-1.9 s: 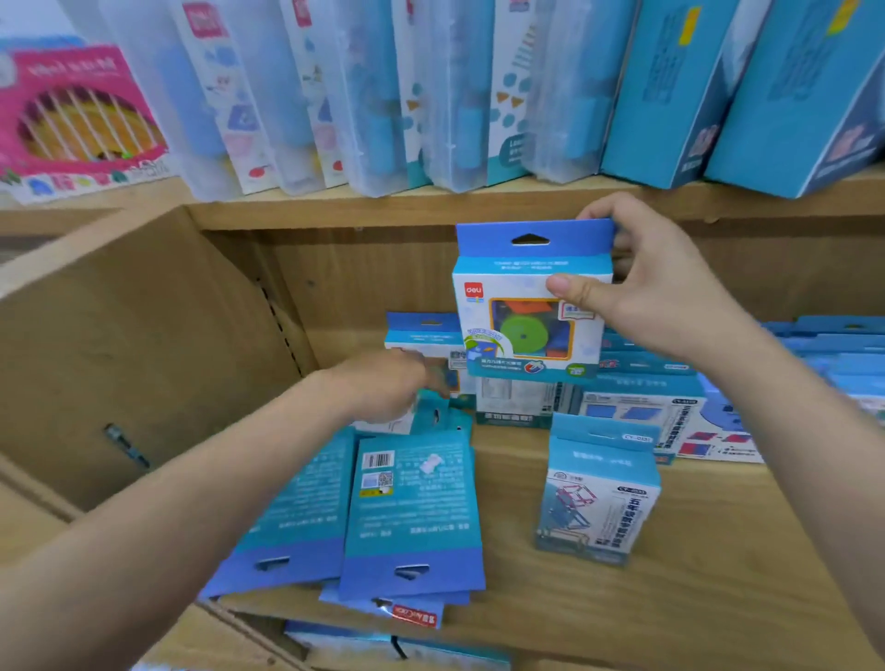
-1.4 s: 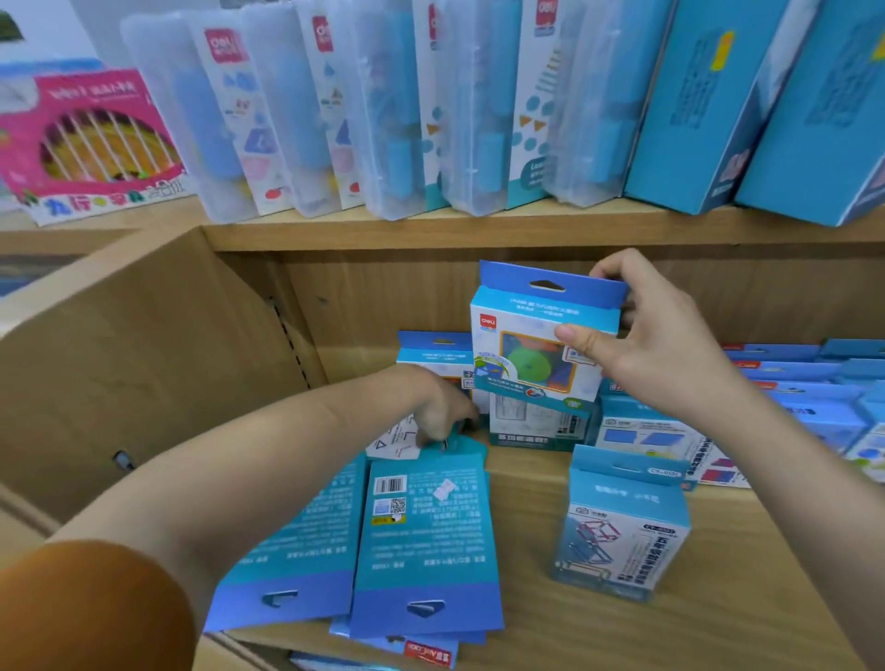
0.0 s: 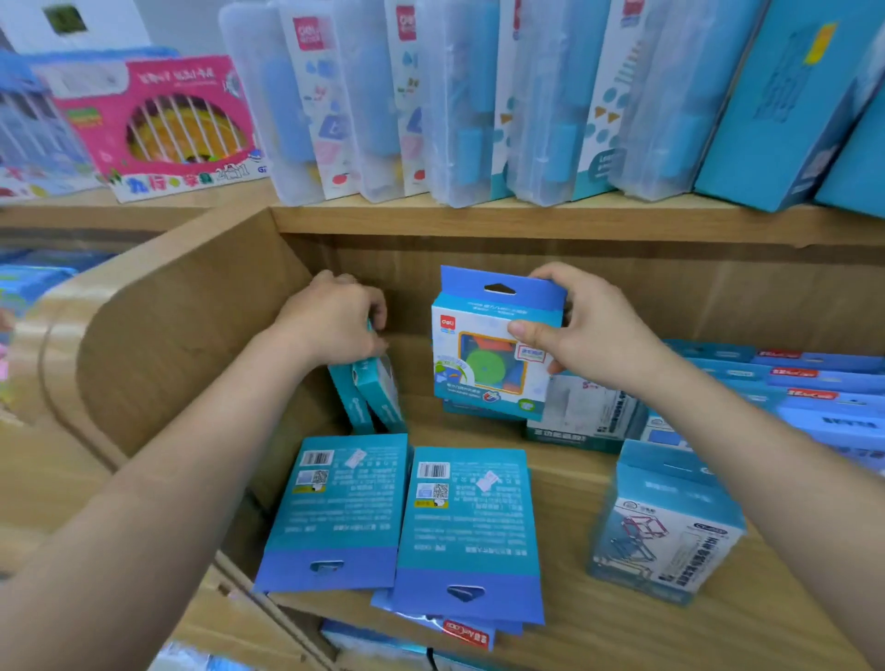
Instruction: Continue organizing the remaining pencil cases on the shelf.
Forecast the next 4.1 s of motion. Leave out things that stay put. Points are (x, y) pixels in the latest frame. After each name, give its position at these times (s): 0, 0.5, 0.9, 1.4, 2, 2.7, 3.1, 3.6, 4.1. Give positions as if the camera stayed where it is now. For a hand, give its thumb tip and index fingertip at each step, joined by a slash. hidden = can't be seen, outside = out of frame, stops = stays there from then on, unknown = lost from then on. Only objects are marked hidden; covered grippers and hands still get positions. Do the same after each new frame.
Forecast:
Deli box with purple tab and green disc window: (494, 349) (478, 388) (477, 387) (485, 391) stops
slim teal geometry stick box: (380, 390) (387, 379) (381, 324) (464, 277) (878, 255) (876, 613) outside outside outside
slim teal geometry stick box: (350, 397) (342, 411) (348, 368) (420, 359) (712, 285) (768, 595) (759, 610) stops
light blue box with wireframe shapes: (666, 526) (666, 526) (666, 526) (666, 526) (666, 526) (676, 487) (748, 459) outside outside
left hand: (385, 342)/(380, 326) (375, 374)/(383, 289) (367, 327)/(361, 244) (452, 241)/(425, 148) (728, 284)/(729, 237) (674, 496)/(678, 413) (747, 438)/(706, 350) outside/(877, 406) outside
right hand: (505, 325)/(515, 292) (489, 370)/(500, 339) (466, 357)/(471, 298) (474, 327)/(463, 274) outside/(870, 226) (882, 589)/outside outside outside outside

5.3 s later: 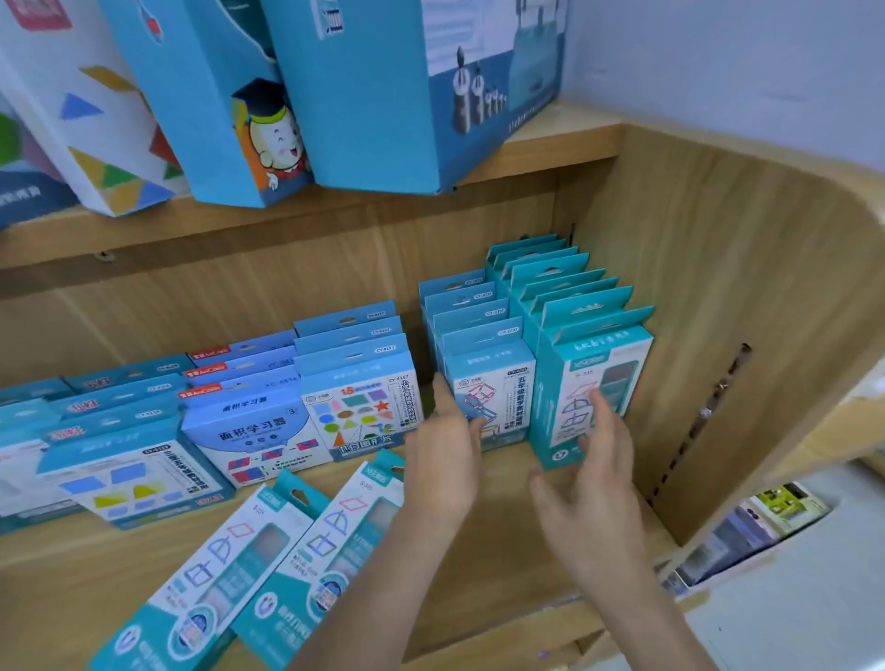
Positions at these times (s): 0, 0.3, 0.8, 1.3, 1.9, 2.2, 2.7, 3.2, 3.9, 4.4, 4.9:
slim teal geometry stick box: (332, 553) (332, 553) (332, 553) (361, 538) (347, 555) (350, 548) (357, 573) (357, 570) (601, 427) (595, 393) (620, 407)
left hand: (478, 406)/(436, 360) (482, 409)/(447, 354) (476, 415)/(434, 336) (367, 562)/(339, 509) (366, 596)/(320, 540) (378, 596)/(337, 544) (391, 619)/(320, 526) (404, 641)/(301, 510) (585, 444)/(561, 403) (559, 452)/(533, 372) (574, 329)/(582, 339)
right hand: (530, 469)/(589, 386) (542, 455)/(577, 378) (544, 452)/(546, 392) (475, 496)/(466, 484) (406, 541)/(401, 493) (406, 536)/(402, 501) (404, 512)/(401, 481) (418, 469)/(407, 482) (637, 393)/(621, 356) (617, 407)/(611, 317) (619, 494)/(610, 414)

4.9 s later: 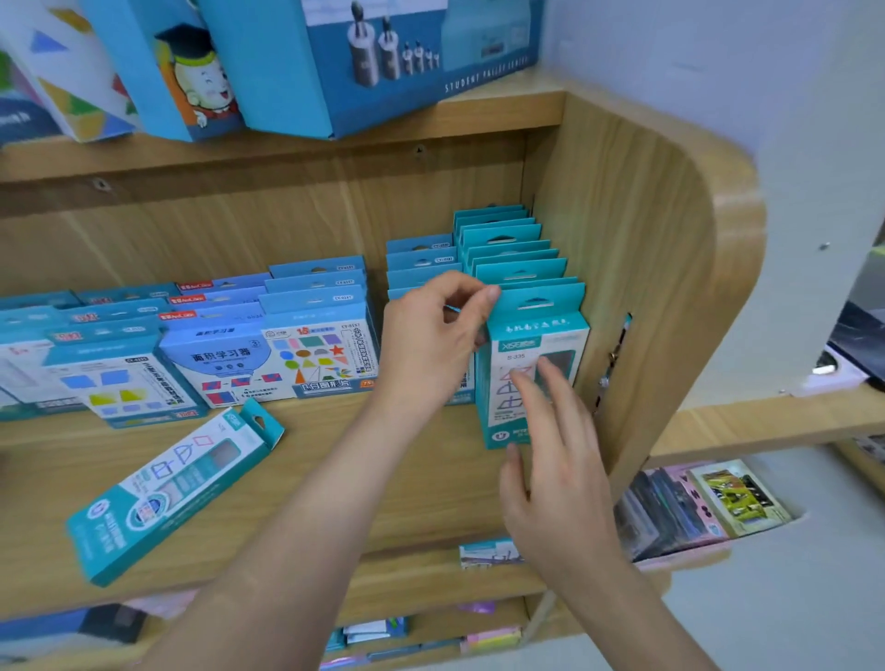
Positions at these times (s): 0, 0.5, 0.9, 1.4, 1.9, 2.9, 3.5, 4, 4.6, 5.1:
slim teal geometry stick box: (176, 488) (176, 488) (176, 488) (176, 488) (196, 474) (158, 493) (460, 451) (516, 411) (524, 408) (531, 399)
left hand: (491, 289)/(496, 298) (487, 278)/(488, 295) (501, 303)/(484, 301) (396, 340)/(416, 348) (165, 538)/(132, 481) (116, 558)/(112, 528) (437, 492)/(434, 457) (501, 441)/(482, 376) (497, 449)/(477, 360) (505, 431)/(484, 344)
right hand: (516, 447)/(515, 372) (506, 455)/(513, 383) (511, 461)/(505, 397) (477, 463)/(458, 428) (352, 474)/(332, 455) (151, 415)/(159, 418) (479, 411)/(507, 357) (516, 387)/(522, 277) (499, 368)/(510, 260) (540, 411)/(551, 314)

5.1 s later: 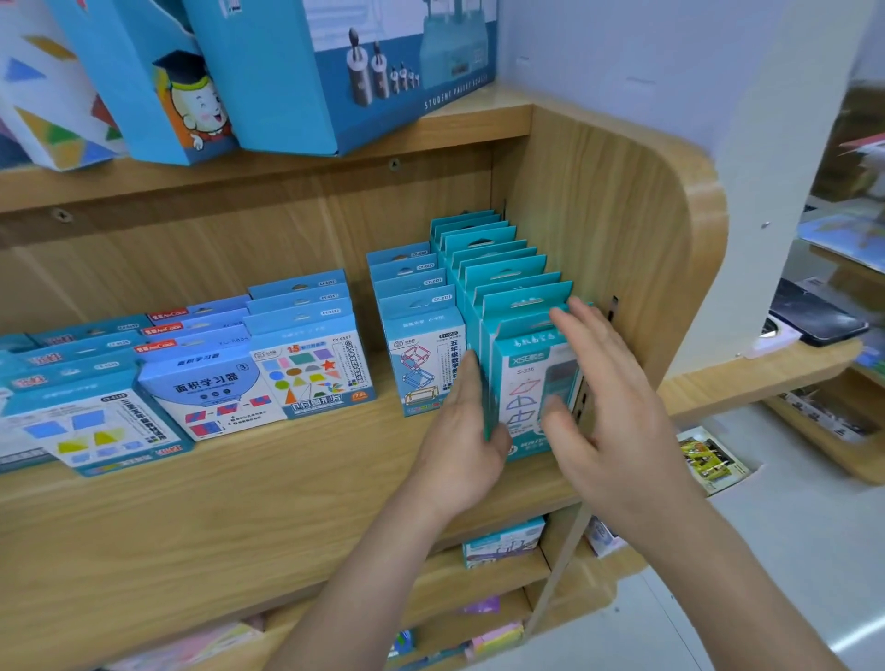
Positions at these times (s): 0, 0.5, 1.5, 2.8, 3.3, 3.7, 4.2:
slim teal geometry stick box: (536, 385) (537, 388) (557, 387) stops
Deli box with purple tab and green disc window: outside outside outside outside outside outside (99, 541)
left hand: (506, 421)/(477, 342) (501, 416)/(475, 344) (117, 542)/(136, 523) outside outside outside (93, 564)/(58, 518)
right hand: (548, 393)/(548, 304) (561, 407)/(553, 339) (261, 473)/(225, 464) outside outside outside (139, 528)/(101, 437)

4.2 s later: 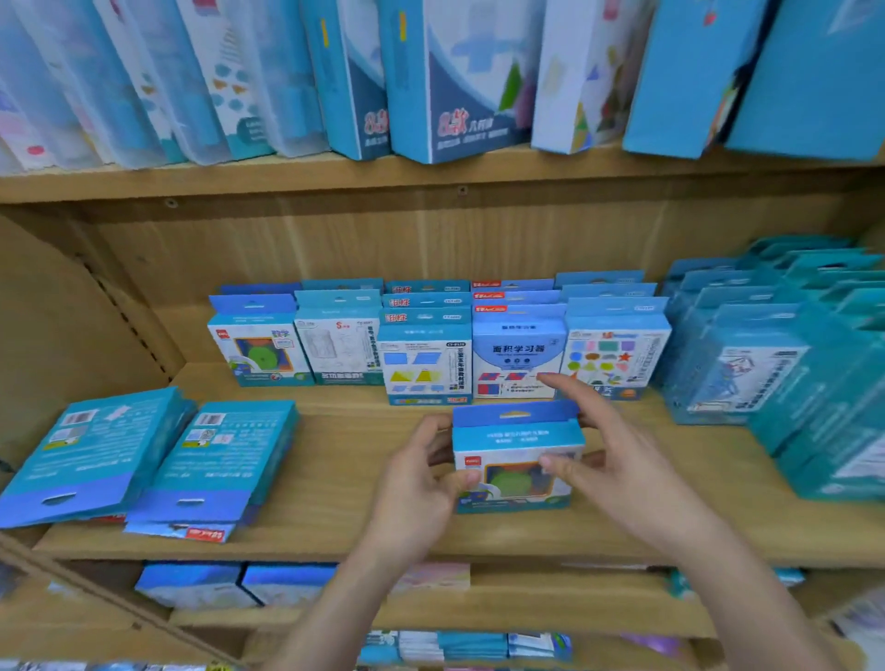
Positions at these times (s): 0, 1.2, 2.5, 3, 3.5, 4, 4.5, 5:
Deli box with purple tab and green disc window: (516, 458) (226, 352) (238, 314) stops
Deli box with purple tab and green disc window: (90, 452) (90, 452) (90, 452) (84, 449) (65, 382) (145, 380) (226, 300) (218, 345)
left hand: (475, 476)/(471, 430) (203, 340)/(203, 324) (142, 360)/(155, 325) (70, 513)/(108, 463) (13, 349)/outside (80, 407)/(101, 380) (213, 445)/(224, 396) (245, 462)/(243, 414)
right hand: (540, 457)/(536, 374) (253, 333)/(253, 308) (213, 353)/(208, 330) (152, 427)/(116, 430) (109, 371)/(105, 348) (186, 344)/(184, 338) (260, 284)/(255, 273) (239, 336)/(244, 312)

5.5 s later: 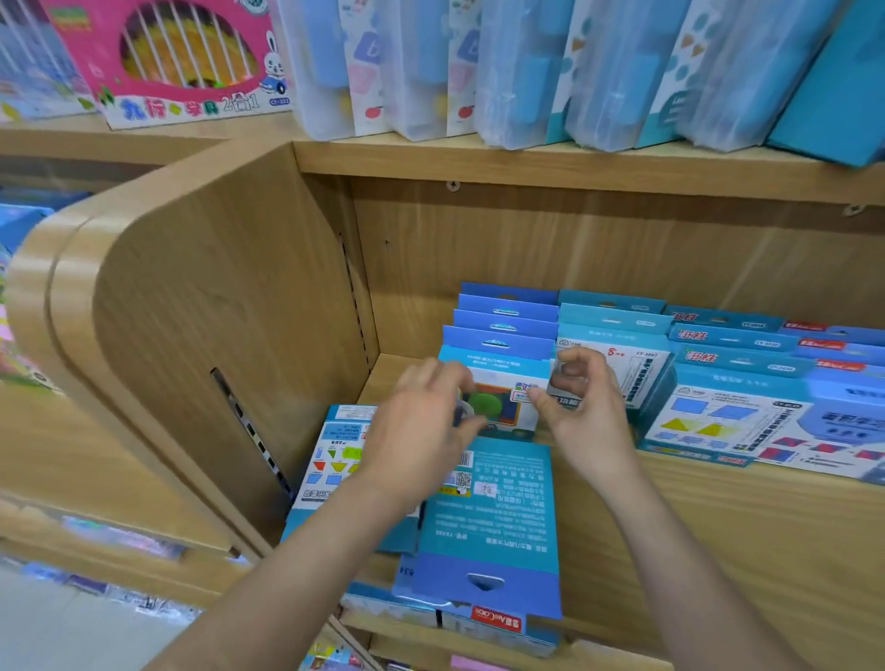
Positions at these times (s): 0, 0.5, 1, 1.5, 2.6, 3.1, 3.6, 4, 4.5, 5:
Deli box with purple tab and green disc window: (498, 383) (500, 383) (509, 369) stops
Deli box with purple tab and green disc window: (491, 526) (491, 526) (491, 526) (495, 515) (819, 524) (682, 441) (518, 418) (501, 411) stops
left hand: (489, 413)/(473, 381) (476, 386)/(455, 353) (466, 419)/(470, 379) (446, 605)/(481, 534) (747, 539)/(721, 496) (483, 455)/(464, 413) (430, 445)/(422, 415) (429, 453)/(423, 424) (464, 400)/(470, 386) (466, 397)/(457, 388)
right hand: (527, 393)/(555, 357) (532, 375)/(521, 355) (565, 426)/(578, 381) (527, 487)/(522, 441) (871, 504)/(821, 476) (675, 433)/(721, 380) (538, 413)/(556, 368) (523, 403)/(548, 361) (525, 411)/(520, 382) (538, 405)/(529, 379)

